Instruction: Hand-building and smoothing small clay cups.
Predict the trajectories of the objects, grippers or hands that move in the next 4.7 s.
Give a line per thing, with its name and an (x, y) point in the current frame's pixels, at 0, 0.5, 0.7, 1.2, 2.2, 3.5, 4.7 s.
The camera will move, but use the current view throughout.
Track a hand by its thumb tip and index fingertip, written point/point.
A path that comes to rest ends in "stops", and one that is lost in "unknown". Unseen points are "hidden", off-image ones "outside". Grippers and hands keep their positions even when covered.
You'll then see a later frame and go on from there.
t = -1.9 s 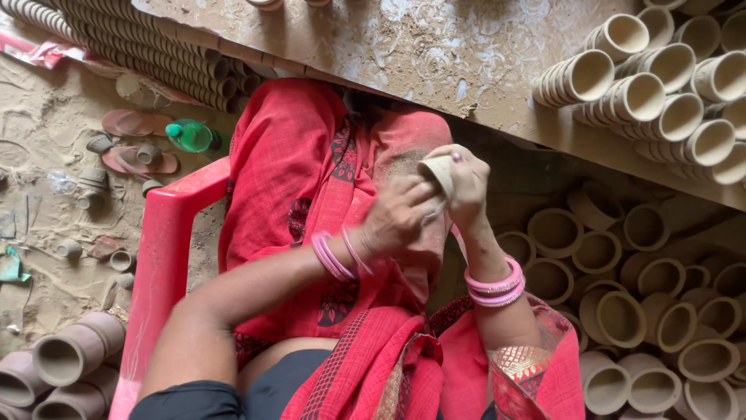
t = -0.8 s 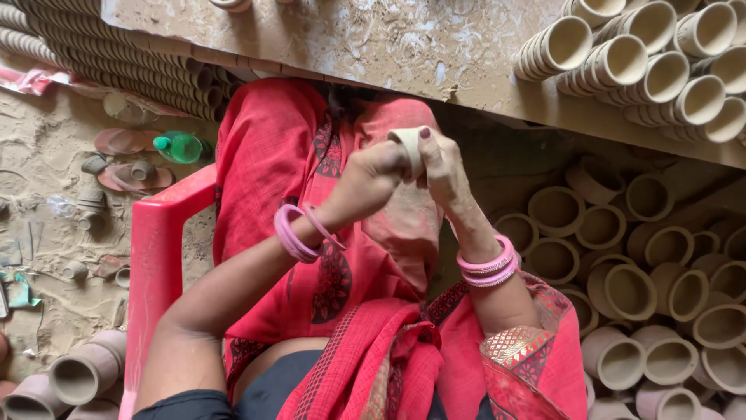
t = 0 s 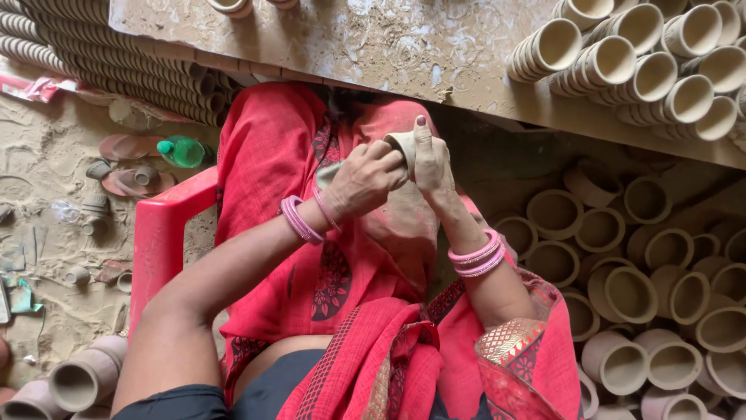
small clay cup: (402, 153) (415, 151) (442, 153) (423, 159) (431, 162) hidden (424, 163)
grey-green sandpaper piece: (329, 174) (328, 173) (394, 138) (358, 154) (385, 155) (366, 150) (358, 148)
left hand: (396, 177)/(403, 176) (407, 171)/(416, 159) (384, 158)/(404, 141) (353, 170)/(365, 152) (415, 175)/(424, 139) (423, 185)/(432, 138) (344, 145)/(350, 107)
right hand: (425, 120)/(408, 147) (422, 130)/(405, 136) (461, 117)/(424, 142) (445, 122)/(411, 138) (425, 144)/(417, 141) (429, 135)/(405, 123) (437, 132)/(397, 155)

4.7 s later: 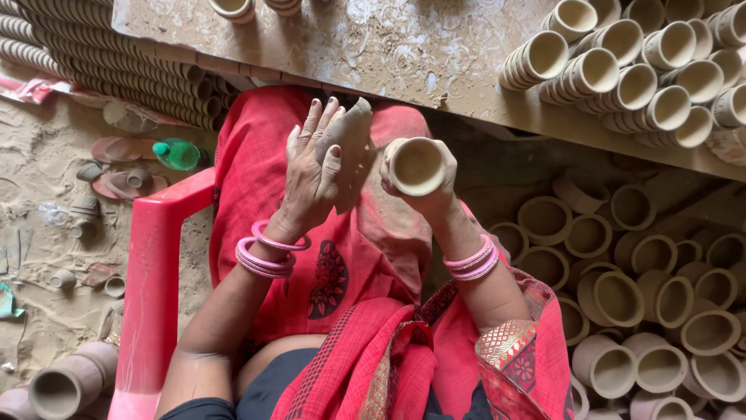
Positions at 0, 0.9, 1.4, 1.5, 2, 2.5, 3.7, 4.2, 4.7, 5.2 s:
small clay cup: (417, 167) (398, 152) (406, 156) (403, 153) (411, 155) (415, 158) (414, 156) hidden hidden hidden
grey-green sandpaper piece: (352, 152) (353, 167) (343, 160) (343, 160) (368, 154) (358, 179) (361, 136) (374, 162) hidden hidden
left hand: (338, 149)/(344, 111) (358, 180)/(364, 144) (348, 177)/(353, 136) (350, 178)/(352, 138) (369, 190)/(370, 148) (403, 206)/(413, 174) (362, 160)/(365, 126) (406, 205)/(424, 171) (384, 149)/(373, 104) (405, 190)/(412, 154)
right hand: (430, 137)/(390, 159) (430, 132)/(394, 135) (427, 134)/(384, 139) (430, 137)/(391, 134) (434, 141)/(409, 138) (435, 140)/(409, 137) (440, 139)/(415, 139) (421, 146)/(403, 129) (376, 156)/(370, 152) (380, 147)/(365, 140)

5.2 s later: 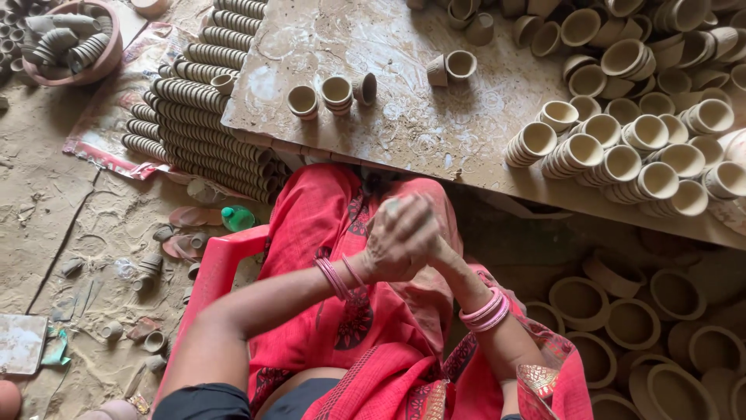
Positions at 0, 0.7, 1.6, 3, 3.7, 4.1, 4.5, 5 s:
grey-green sandpaper piece: hidden (395, 240) (387, 244) (410, 225) hidden hidden hidden hidden
left hand: (427, 245)/(432, 215) (399, 189)/(411, 177) (398, 193)/(411, 184) (430, 258)/(444, 236) (421, 223)/(424, 195) (418, 230)/(424, 203) (408, 216)/(416, 206) (417, 220)/(418, 192)
right hand: (407, 213)/(395, 209) (404, 212)/(409, 212) (400, 216)/(401, 219) (438, 264)/(444, 251) (405, 242)/(411, 237) (411, 232)/(411, 226) (406, 236)/(410, 229) (420, 222)/(409, 223)

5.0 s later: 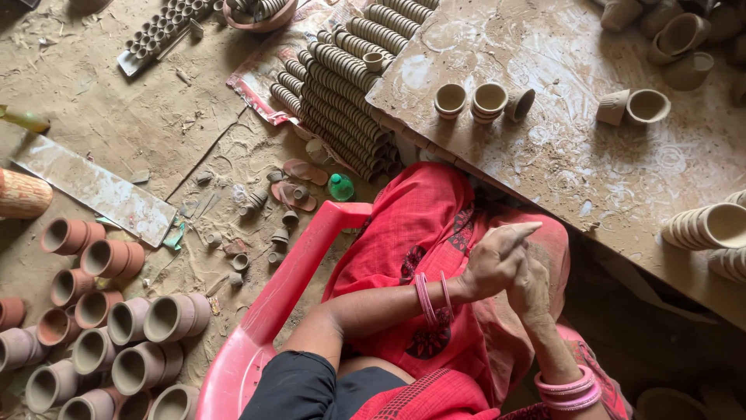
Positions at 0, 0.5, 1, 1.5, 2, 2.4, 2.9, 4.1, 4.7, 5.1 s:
small clay cup: hidden hidden hidden hidden hidden (499, 279) (484, 294) (568, 258) (562, 258) (564, 264)
grey-green sandpaper piece: hidden hidden hidden (472, 261) (502, 250) (484, 290) (470, 298) (507, 284) (482, 259) (497, 256)
left hand: (525, 250)/(537, 224) (523, 249)/(532, 225) (521, 239)/(534, 221) (538, 261)/(548, 235) (514, 234)/(526, 224) (515, 242)/(529, 243) (527, 259)/(546, 267) (523, 255)/(530, 260) (529, 262)/(549, 238) (543, 281)/(568, 264)
right hand: (521, 254)/(506, 250) (524, 255)/(515, 249) (518, 256)/(516, 247) (516, 260)/(520, 246) (510, 256)/(504, 252) (497, 269)/(511, 268) (483, 293)/(497, 272) (614, 260)/(571, 253) (586, 248)/(559, 238) (580, 248)/(557, 248)

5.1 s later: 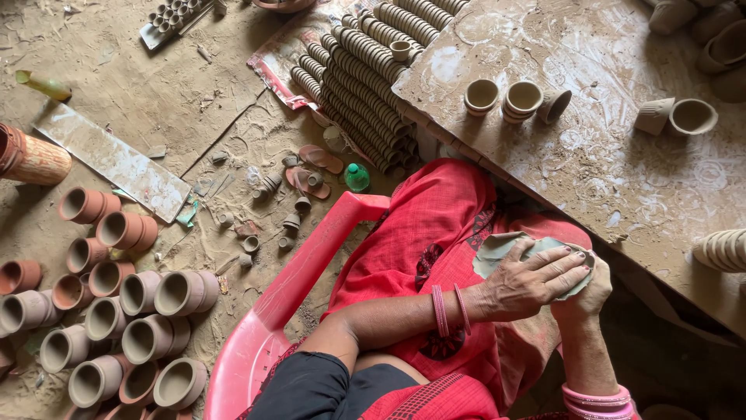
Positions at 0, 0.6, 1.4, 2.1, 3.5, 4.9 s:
small clay cup: (579, 271) (568, 271) (568, 271) (566, 273) (559, 264) (556, 268)
grey-green sandpaper piece: (513, 257) (503, 257) (498, 262) hidden hidden hidden
left hand: (559, 286)/(586, 271) (559, 293)/(575, 277) (554, 291)/(575, 279) (542, 292)/(561, 290) (536, 280)/(562, 278) (535, 282)/(557, 277)
right hand: (597, 256)/(573, 254) (598, 256)/(575, 252) (599, 257)/(571, 252) (600, 267)/(571, 253) (589, 246)/(565, 236) (583, 258)/(560, 250)

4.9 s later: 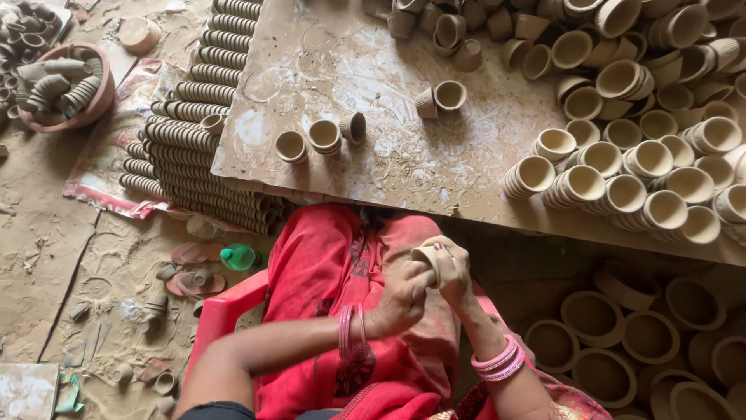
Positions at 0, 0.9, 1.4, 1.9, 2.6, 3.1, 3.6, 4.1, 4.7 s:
small clay cup: (429, 264) (463, 258) (443, 264) (438, 275) (428, 284) (419, 277) (422, 275) (428, 274) (426, 269)
grey-green sandpaper piece: hidden (388, 269) (380, 267) hidden hidden hidden (364, 259) (378, 289) (376, 239)
left hand: (422, 282)/(434, 270) (390, 260)/(400, 236) (434, 290)/(449, 272) (430, 299)/(442, 293) (419, 308)/(428, 306) (411, 293)/(423, 293) (417, 287)/(423, 273) (426, 289)/(435, 277) (413, 281)/(430, 273)
right hand: (442, 246)/(426, 245) (436, 257)/(450, 242) (436, 259)/(434, 251) (452, 263)/(430, 261) (438, 265)/(422, 271) (431, 257)/(415, 266) (434, 251)/(409, 264) (443, 252)/(429, 262) (437, 247)/(418, 253)

